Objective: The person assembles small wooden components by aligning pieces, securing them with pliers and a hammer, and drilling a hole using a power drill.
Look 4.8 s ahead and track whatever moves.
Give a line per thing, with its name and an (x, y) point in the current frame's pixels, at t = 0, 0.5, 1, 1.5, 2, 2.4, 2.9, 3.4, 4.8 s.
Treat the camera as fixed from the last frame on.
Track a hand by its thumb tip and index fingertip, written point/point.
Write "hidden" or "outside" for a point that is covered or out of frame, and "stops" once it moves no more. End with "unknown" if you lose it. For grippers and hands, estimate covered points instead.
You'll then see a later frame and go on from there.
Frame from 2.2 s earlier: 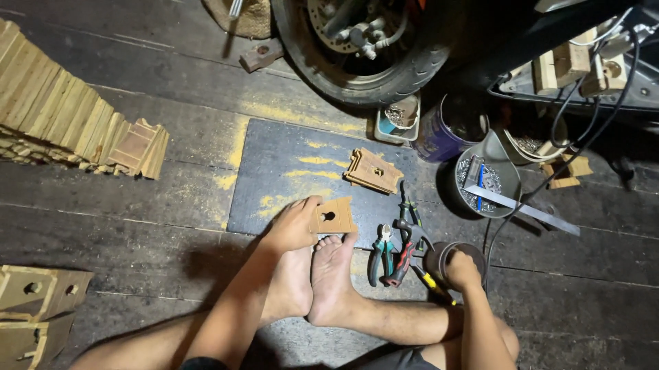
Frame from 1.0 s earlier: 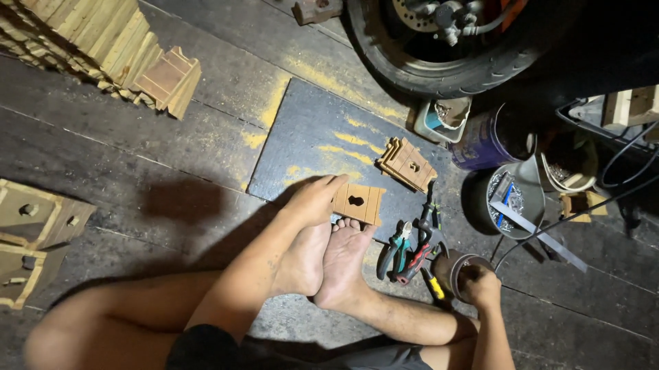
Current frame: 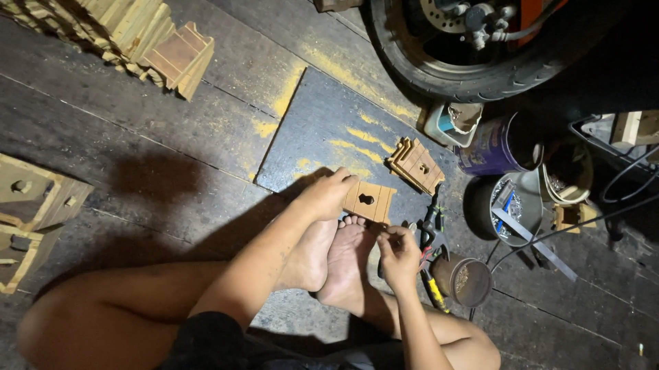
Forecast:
claw hammer with red and black handle: (425, 252) (425, 252) (425, 252) (425, 252) (425, 252) (421, 257) (431, 240) (387, 227) (376, 230)
right hand: (381, 236)/(388, 231) (384, 234)/(391, 230) (356, 205)/(362, 200) (355, 209)/(361, 208) (398, 229)/(416, 226) (415, 255)/(432, 254) (416, 252)/(432, 232) (379, 251)/(385, 220) (373, 258)/(377, 237)

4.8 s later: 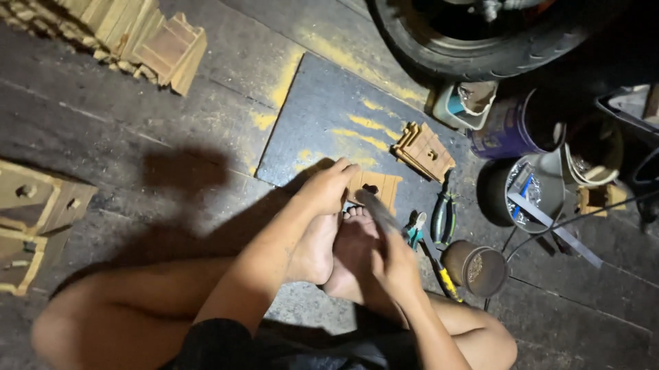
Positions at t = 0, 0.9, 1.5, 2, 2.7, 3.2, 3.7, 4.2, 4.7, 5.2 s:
small wooden box with apple-shaped hole: (375, 189) (371, 195) (377, 192) (381, 197) (383, 195) (383, 188) (386, 151) (372, 162) (378, 192) (378, 189)
claw hammer with red and black handle: (382, 221) (441, 242) (431, 256) stops
left hand: (331, 201)/(359, 168) (349, 206)/(364, 150) (371, 215)/(381, 169) (380, 219)/(388, 185) (378, 216)/(384, 188) (375, 209)/(391, 173) (397, 185)/(392, 159) (353, 187)/(371, 152) (351, 192)/(387, 170) (379, 161)/(378, 156)
right hand: (380, 250)/(383, 229) (428, 257)/(446, 230) (450, 265)/(457, 252) (461, 260)/(461, 258) (465, 265)/(467, 265) (478, 268)/(483, 262) (490, 279)/(490, 273) (481, 280)/(483, 275) (454, 272)/(456, 269) (442, 261)/(446, 258)

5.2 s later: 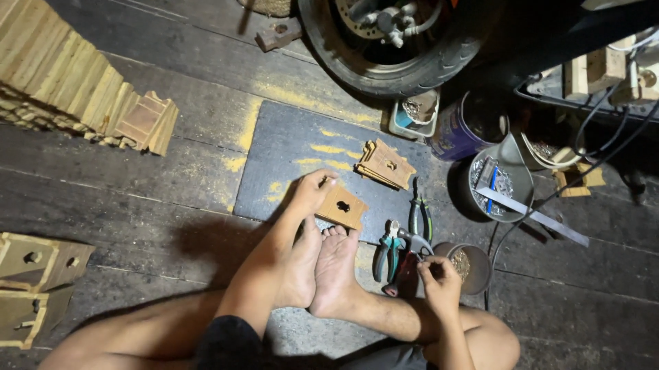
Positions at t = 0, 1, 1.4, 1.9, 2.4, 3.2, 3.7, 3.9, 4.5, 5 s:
small wooden box with apple-shaped hole: (342, 207) (332, 199) (331, 196) (341, 204) (339, 204) (335, 202) stops
claw hammer with red and black handle: (408, 265) (408, 265) (408, 265) (408, 265) (411, 260) (391, 257) (359, 246) (336, 238) stops
left hand: (336, 181)/(337, 177) (339, 183)/(339, 177) (338, 183)/(340, 178) (335, 180)/(336, 175) (328, 179)/(329, 176) (323, 178)/(319, 179) (322, 182)/(310, 184) stops
right hand: (422, 265)/(426, 261) (331, 213)/(337, 207) (326, 216)/(330, 208) (358, 236)/(379, 232) (400, 268)/(406, 264) (381, 272)/(391, 258) (346, 261)/(355, 239) (326, 254)/(333, 235) (329, 255)/(335, 243) (329, 253)/(334, 234)

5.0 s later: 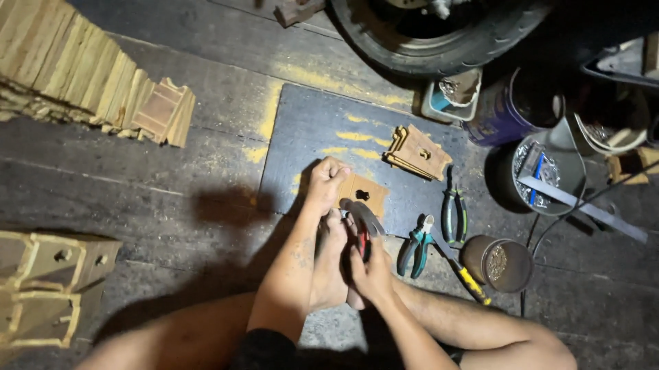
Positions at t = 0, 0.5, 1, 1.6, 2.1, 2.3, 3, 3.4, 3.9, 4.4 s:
claw hammer with red and black handle: (362, 234) (368, 242) (373, 236) (437, 257) (429, 259) stops
left hand: (348, 174)/(335, 181) (347, 172)/(331, 178) (348, 172)/(333, 178) (345, 176)/(328, 162) (359, 203)/(330, 155) (359, 205)/(334, 155) (364, 205)/(332, 154) (367, 204)/(336, 151) (372, 202)/(340, 155) (373, 197)/(338, 159)
right hand: (357, 254)/(362, 233) (361, 255)/(365, 239) (362, 252)/(364, 242) (428, 275)/(444, 247) (481, 263)/(488, 251) (494, 266)/(490, 253) (487, 259)/(490, 255) (498, 261)/(498, 254) (443, 252)/(446, 246) (382, 214)/(382, 215)

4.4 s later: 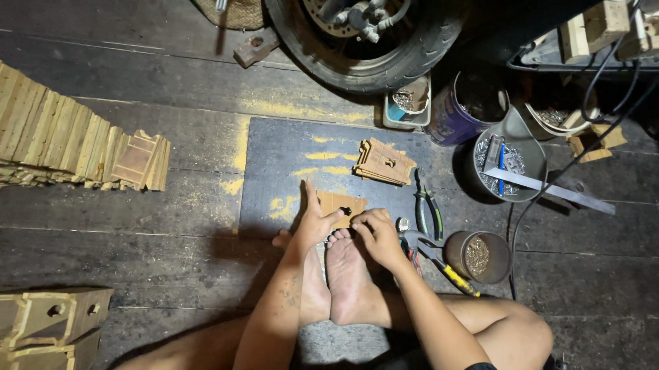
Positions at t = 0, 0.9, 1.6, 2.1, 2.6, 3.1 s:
claw hammer with red and black handle: (414, 255) (414, 255) (414, 255) (416, 251) (412, 247) (391, 246)
right hand: (354, 223)/(354, 224) (351, 225)/(354, 226) (349, 225)/(353, 227) (395, 259)/(415, 246) (402, 263)/(418, 236) (378, 261)/(383, 241)

